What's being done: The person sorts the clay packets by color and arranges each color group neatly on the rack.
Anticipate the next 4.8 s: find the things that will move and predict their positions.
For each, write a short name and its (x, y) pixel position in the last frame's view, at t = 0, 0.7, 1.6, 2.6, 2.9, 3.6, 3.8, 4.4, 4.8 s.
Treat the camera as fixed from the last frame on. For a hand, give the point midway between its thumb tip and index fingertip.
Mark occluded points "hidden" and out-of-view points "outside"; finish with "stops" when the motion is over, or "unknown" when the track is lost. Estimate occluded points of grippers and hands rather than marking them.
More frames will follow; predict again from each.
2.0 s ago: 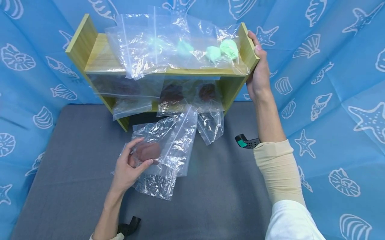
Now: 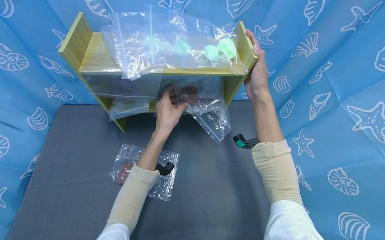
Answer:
left hand: (186, 95) (188, 97) (167, 122) (126, 161) (125, 167) (128, 173) (129, 173) (131, 173) (136, 169)

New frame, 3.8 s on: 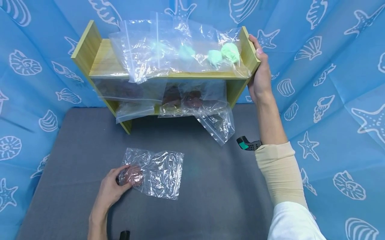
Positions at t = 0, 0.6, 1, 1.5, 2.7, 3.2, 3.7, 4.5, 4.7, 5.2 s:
brown clay packet in clear zip bag: (151, 173) (153, 174) (156, 172) (169, 165) (194, 111) (178, 98) (172, 96) stops
left hand: (134, 174) (136, 174) (141, 170) (149, 161) (177, 113) (169, 98) (166, 93) (163, 98) (164, 105) (165, 114)
right hand: (257, 43) (258, 43) (258, 43) (258, 43) (258, 43) (258, 43) (258, 43) (258, 43) (258, 43) (257, 53)

